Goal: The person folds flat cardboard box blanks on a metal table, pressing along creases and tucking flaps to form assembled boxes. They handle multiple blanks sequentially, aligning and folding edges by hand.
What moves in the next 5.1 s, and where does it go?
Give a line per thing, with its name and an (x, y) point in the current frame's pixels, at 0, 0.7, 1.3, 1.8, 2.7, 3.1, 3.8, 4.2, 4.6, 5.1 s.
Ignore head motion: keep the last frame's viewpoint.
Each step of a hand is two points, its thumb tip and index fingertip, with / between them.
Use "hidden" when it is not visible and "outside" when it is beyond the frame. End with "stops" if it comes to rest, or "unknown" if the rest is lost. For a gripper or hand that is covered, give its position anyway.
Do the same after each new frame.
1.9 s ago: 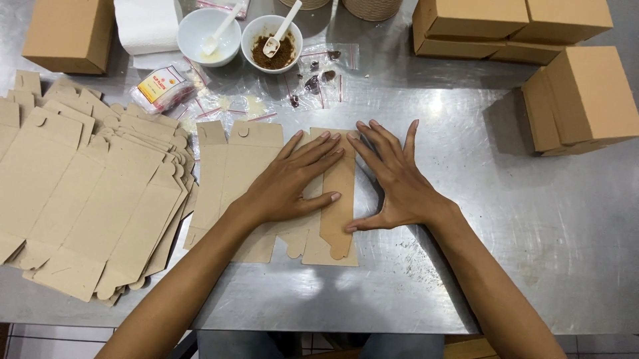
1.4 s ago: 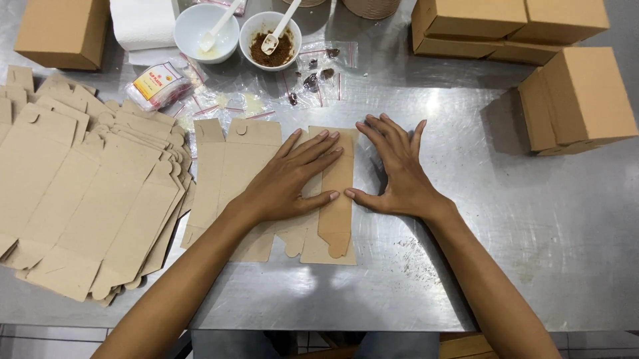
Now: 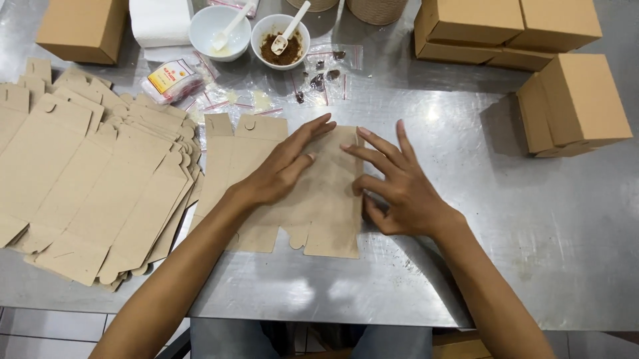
flat cardboard box blank: (285, 186) (307, 154) (299, 182) (288, 179) stops
left hand: (309, 159)/(330, 116) (245, 102)/(305, 108) (300, 129)/(297, 103) (349, 217)/(347, 139) (348, 222)/(350, 150) stops
right hand: (365, 195)/(359, 196) (420, 134)/(433, 116) (370, 184)/(376, 191) (360, 188)/(351, 174) (352, 169)/(378, 143) (356, 155)/(374, 141) (354, 214)/(360, 129) (353, 190)/(362, 126) (356, 166)/(365, 125) (357, 163)/(364, 129)

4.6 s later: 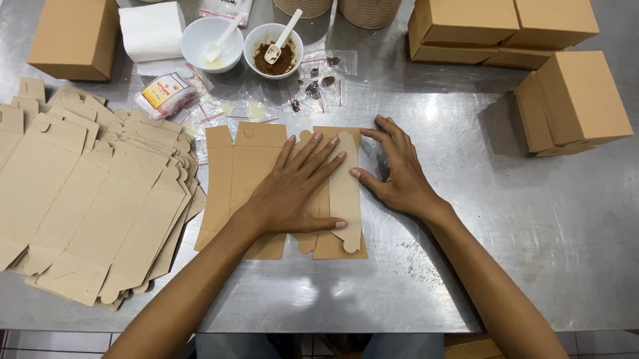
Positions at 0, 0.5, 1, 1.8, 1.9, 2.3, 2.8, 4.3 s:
flat cardboard box blank: (287, 190) (286, 191) (287, 191) (288, 189) (287, 189) (288, 190) (286, 189) (302, 178)
left hand: (346, 231)/(346, 158) (346, 230)/(346, 157) (346, 229)/(346, 158) (346, 227)/(347, 156) (345, 229)/(347, 157) (341, 224)/(339, 151) (344, 225)/(354, 156) (272, 131)/(285, 115)
right hand: (354, 173)/(361, 131) (354, 170)/(361, 135) (350, 210)/(352, 140) (348, 221)/(351, 144) (347, 215)/(351, 142) (353, 173)/(358, 137) (356, 170)/(361, 133) (388, 162)/(384, 140)

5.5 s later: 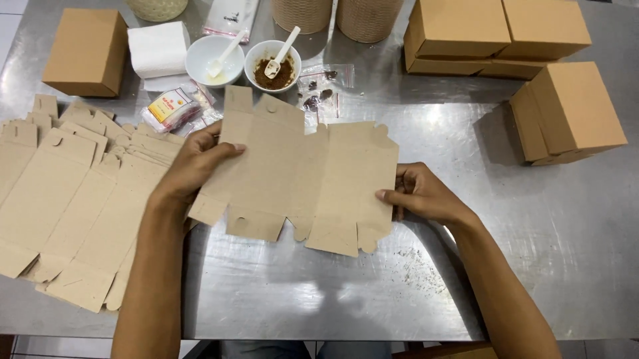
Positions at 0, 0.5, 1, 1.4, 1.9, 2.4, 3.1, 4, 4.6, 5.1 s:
flat cardboard box blank: (300, 179) (288, 186) (285, 192) (282, 193) (293, 193) (296, 195) stops
left hand: (245, 148)/(252, 129) (230, 155)/(231, 126) (321, 201)/(329, 156) (356, 234)/(363, 186) (382, 213)/(368, 168) (375, 200)/(367, 167) (371, 194)/(366, 167) stops
right hand: (379, 197)/(372, 189) (384, 166)/(379, 160) (378, 175)/(372, 173) (375, 179)/(369, 177) (393, 135)/(393, 123) (380, 144)/(373, 111) (368, 150)/(369, 109) (373, 153)/(371, 107) (355, 154)/(375, 105) (372, 153)/(372, 106)

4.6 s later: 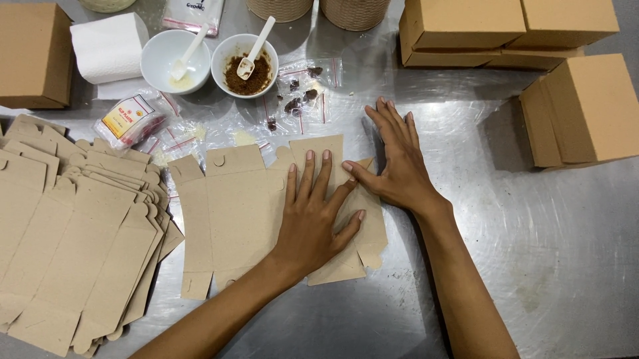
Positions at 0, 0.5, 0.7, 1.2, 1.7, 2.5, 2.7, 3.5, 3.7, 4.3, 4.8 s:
flat cardboard box blank: (280, 215) (279, 215) (280, 215) (280, 215) (280, 215) (280, 215) (280, 214) (279, 213) (279, 211) (260, 201) (260, 201)
left hand: (362, 213)/(354, 181) (361, 213)/(355, 182) (361, 213)/(354, 181) (361, 213)/(353, 181) (361, 213)/(355, 181) (386, 282)/(360, 176) (386, 269)/(363, 168) (364, 230)/(363, 175) (367, 223)/(364, 171) (345, 190)/(329, 138) (346, 191)/(329, 138)
right hand: (343, 165)/(364, 109) (362, 163)/(361, 110) (370, 162)/(361, 111) (347, 166)/(362, 113) (354, 163)/(363, 111) (368, 163)/(361, 113) (350, 162)/(363, 110) (373, 157)/(362, 115) (369, 157)/(358, 121) (360, 192)/(349, 137) (361, 202)/(348, 143)

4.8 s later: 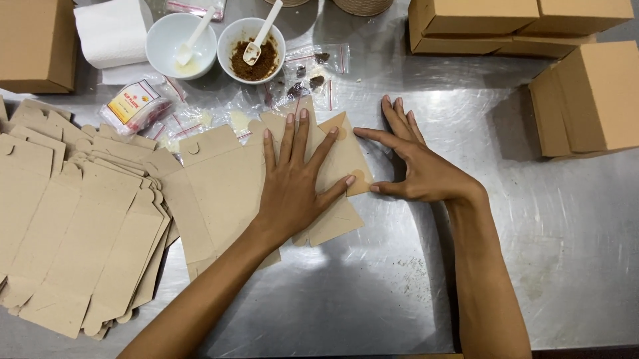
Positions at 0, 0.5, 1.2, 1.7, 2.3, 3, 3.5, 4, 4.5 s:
right hand: (369, 190)/(356, 131) (351, 194)/(349, 124) (359, 191)/(351, 123) (363, 189)/(354, 124) (355, 194)/(351, 124) (355, 193)/(351, 127) (366, 192)/(356, 125) (352, 195)/(356, 122) (349, 198)/(368, 107)

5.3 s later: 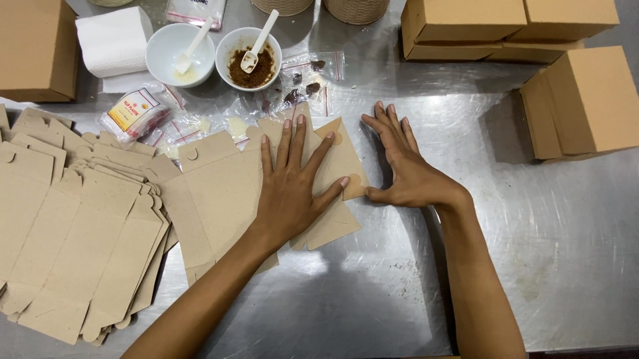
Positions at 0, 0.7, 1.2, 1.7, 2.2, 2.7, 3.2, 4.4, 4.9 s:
flat cardboard box blank: (266, 192) (266, 193) (264, 197) (259, 198) (257, 197) (262, 199) (273, 203) (294, 228) (295, 224)
left hand: (347, 180)/(333, 131) (347, 180)/(333, 131) (345, 181)/(324, 134) (346, 179)/(323, 126) (328, 168)/(322, 132) (321, 163)/(314, 135) (338, 176)/(331, 147) (352, 207)/(367, 173) (363, 235)/(368, 193)
right hand: (360, 195)/(360, 118) (344, 199)/(360, 116) (358, 198)/(356, 124) (362, 171)/(359, 165) (357, 180)/(363, 204) (364, 207)/(369, 174) (369, 227)/(388, 178) (378, 273)/(369, 256) (364, 252)/(380, 231)

